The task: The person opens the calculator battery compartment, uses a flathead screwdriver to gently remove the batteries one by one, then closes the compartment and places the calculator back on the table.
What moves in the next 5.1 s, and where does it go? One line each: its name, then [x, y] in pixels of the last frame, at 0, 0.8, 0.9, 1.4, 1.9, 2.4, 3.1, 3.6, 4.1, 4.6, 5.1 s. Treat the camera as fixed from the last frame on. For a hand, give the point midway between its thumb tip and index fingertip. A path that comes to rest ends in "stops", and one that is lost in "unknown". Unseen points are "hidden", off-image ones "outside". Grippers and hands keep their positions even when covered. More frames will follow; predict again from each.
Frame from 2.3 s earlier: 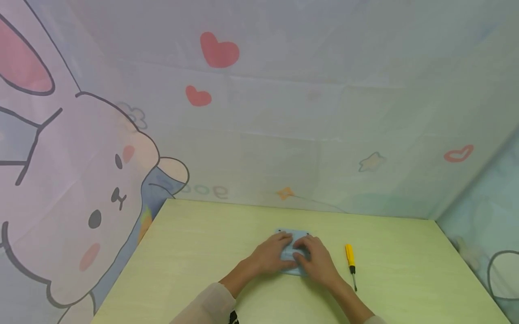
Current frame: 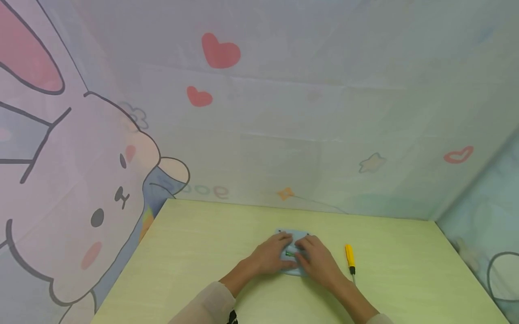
light blue battery cover: [292, 250] [293, 249] [293, 249] [298, 248] [304, 248] [308, 248] [312, 248] [315, 249] [317, 249] [319, 250] [321, 252]
right hand: [291, 246] [292, 248] [292, 248] [295, 245] [299, 245] [304, 245] [308, 245] [311, 245] [314, 245] [316, 247] [319, 248]

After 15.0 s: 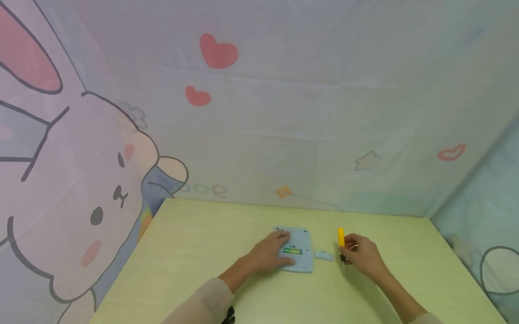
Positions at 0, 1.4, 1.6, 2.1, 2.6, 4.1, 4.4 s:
yellow-handled screwdriver: [342, 248] [335, 241] [335, 240] [333, 240] [330, 240] [320, 238] [318, 238]
right hand: [333, 240] [325, 237] [325, 236] [323, 235] [320, 236] [313, 232] [310, 233]

